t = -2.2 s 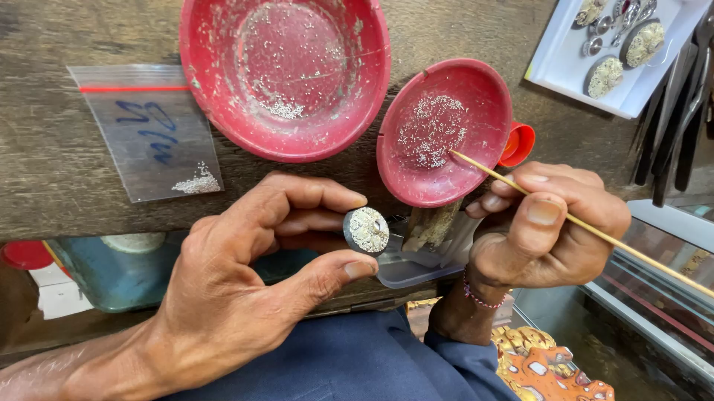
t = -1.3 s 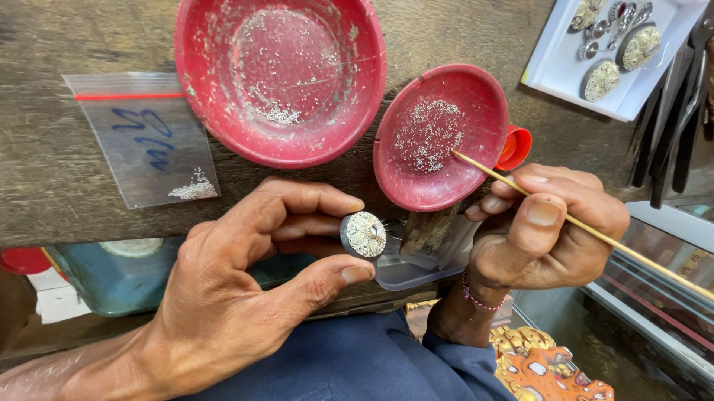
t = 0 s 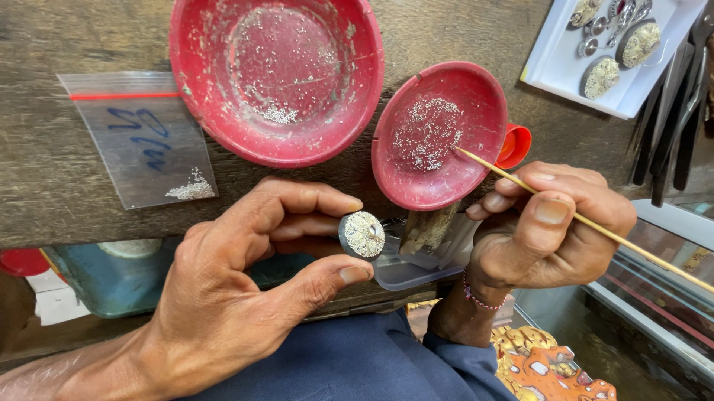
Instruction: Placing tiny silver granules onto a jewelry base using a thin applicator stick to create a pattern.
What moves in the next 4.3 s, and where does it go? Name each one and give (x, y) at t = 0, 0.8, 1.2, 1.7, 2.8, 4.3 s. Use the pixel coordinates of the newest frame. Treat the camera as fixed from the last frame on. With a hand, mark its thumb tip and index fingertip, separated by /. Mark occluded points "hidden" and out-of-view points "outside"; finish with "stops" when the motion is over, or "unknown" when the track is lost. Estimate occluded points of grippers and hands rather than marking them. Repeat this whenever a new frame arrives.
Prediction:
round silver jewelry piece on a dark base: (361, 235) (361, 236) (360, 237) (361, 237) (353, 229) (349, 245)
thin wooden applicator stick: (595, 226) (594, 221) (590, 219) (586, 217) (577, 284) (514, 312)
left hand: (363, 275)/(348, 208) (362, 278)/(347, 209) (362, 279)/(347, 211) (360, 279)/(347, 209) (359, 265)/(338, 212) (361, 285)/(334, 227)
right hand: (565, 193)/(557, 189) (565, 191)/(555, 187) (562, 189)/(546, 186) (554, 187)/(541, 185) (544, 260)/(529, 237) (473, 287)/(469, 259)

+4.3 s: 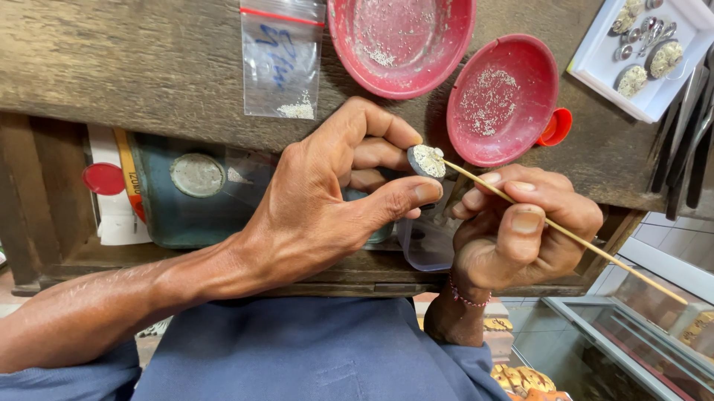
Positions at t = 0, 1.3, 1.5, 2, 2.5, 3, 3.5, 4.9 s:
thin wooden applicator stick: (564, 232) (565, 228) (563, 226) (559, 224) (558, 225) (571, 221) (572, 220) (571, 214)
left hand: (435, 192)/(410, 150) (436, 190)/(419, 151) (432, 191)/(424, 148) (432, 191)/(426, 149) (433, 191)/(426, 149) (432, 184)/(432, 148) (427, 183)/(434, 143) (425, 181)/(435, 139)
right hand: (530, 207)/(523, 194) (544, 211)/(535, 197) (542, 210)/(535, 193) (534, 207)/(528, 194) (536, 211)/(530, 198) (555, 206)/(536, 195) (549, 204)/(531, 193) (550, 198)/(530, 191)

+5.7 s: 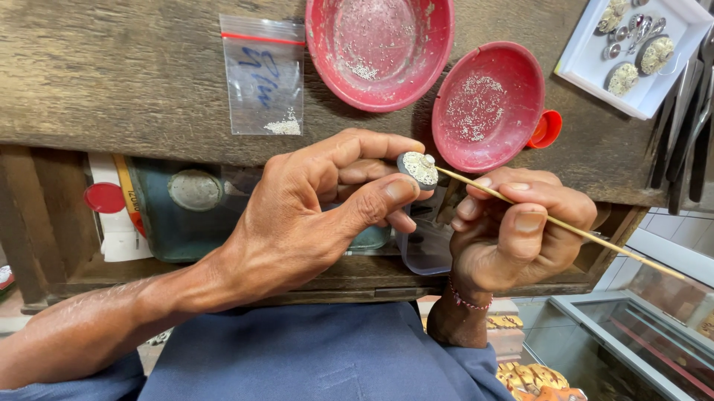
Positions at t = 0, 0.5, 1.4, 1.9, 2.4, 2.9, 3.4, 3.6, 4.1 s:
thin wooden applicator stick: (561, 224) (567, 234) (558, 238) (555, 237) (550, 233) (554, 234) (554, 232) (566, 241) (553, 247)
right hand: (534, 208)/(519, 197) (546, 222)/(536, 202) (530, 222)/(527, 206) (525, 220)/(522, 203) (520, 214)/(514, 200) (523, 215)/(519, 202) (529, 215)/(524, 202) (549, 227)/(544, 199) (521, 212)/(523, 196)

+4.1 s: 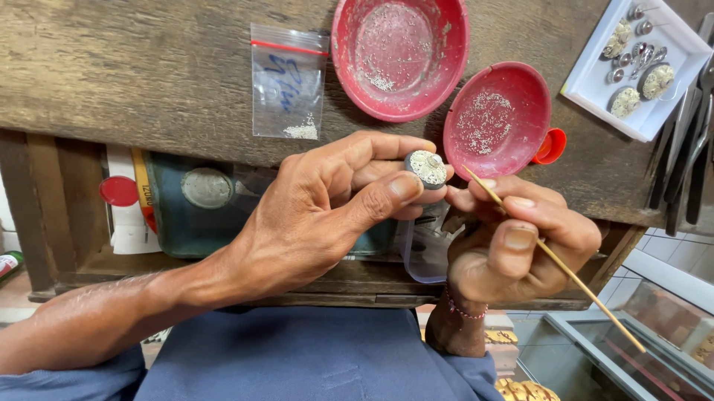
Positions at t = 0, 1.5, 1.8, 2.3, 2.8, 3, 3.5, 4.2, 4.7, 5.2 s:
left hand: (412, 186)/(435, 151) (413, 186)/(438, 163) (411, 185)/(436, 162) (412, 183)/(435, 160) (414, 185)/(436, 162) (412, 185)/(437, 162) (414, 186)/(436, 162) (415, 191)/(431, 159) (415, 193)/(431, 161) (415, 193)/(425, 164)
right hand: (525, 223)/(527, 208) (503, 220)/(501, 202) (499, 220)/(500, 203) (500, 215)/(497, 200) (501, 218)/(502, 204) stops

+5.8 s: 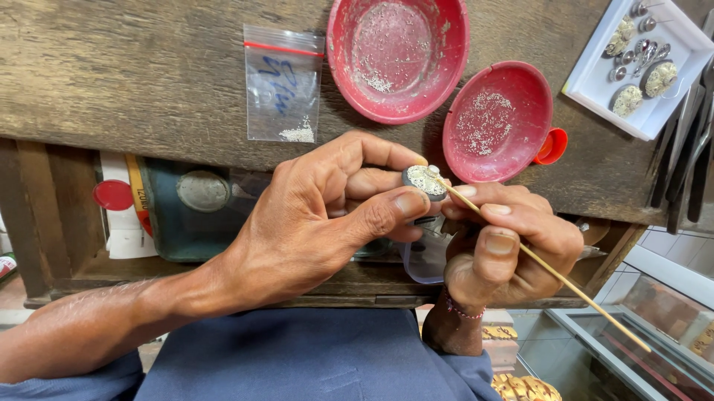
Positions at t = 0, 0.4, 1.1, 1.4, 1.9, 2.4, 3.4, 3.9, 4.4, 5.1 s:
left hand: (417, 204)/(420, 174) (416, 199)/(423, 175) (410, 191)/(437, 167) (407, 192)/(435, 165) (408, 191)/(435, 168) (410, 194)/(433, 164) (411, 197)/(425, 166) (409, 198)/(428, 169) (410, 195)/(428, 170) (413, 201)/(433, 162)

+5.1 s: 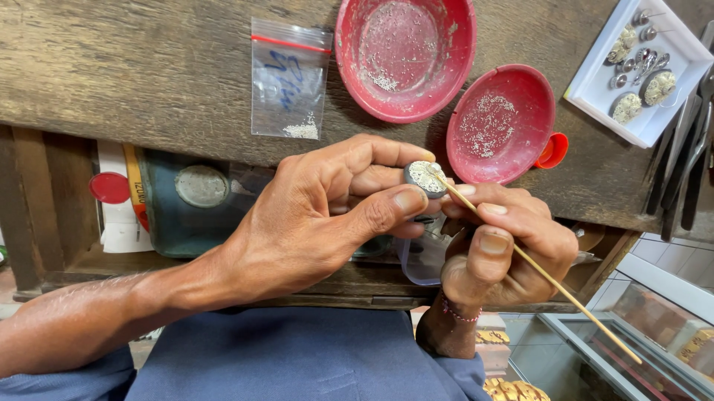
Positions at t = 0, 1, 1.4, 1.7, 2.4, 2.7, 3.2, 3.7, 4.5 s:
thin wooden applicator stick: (538, 268) (528, 276) (528, 276) (520, 274) (525, 274) stops
left hand: (416, 199)/(437, 161) (420, 205)/(430, 174) stops
right hand: (498, 227)/(497, 212) (490, 233)/(490, 217) (489, 235)/(487, 217) (483, 232)/(481, 213) (488, 231)/(485, 217) (488, 231)/(490, 216) (493, 233)/(497, 219) (490, 231)/(490, 215) (490, 232)/(494, 218)

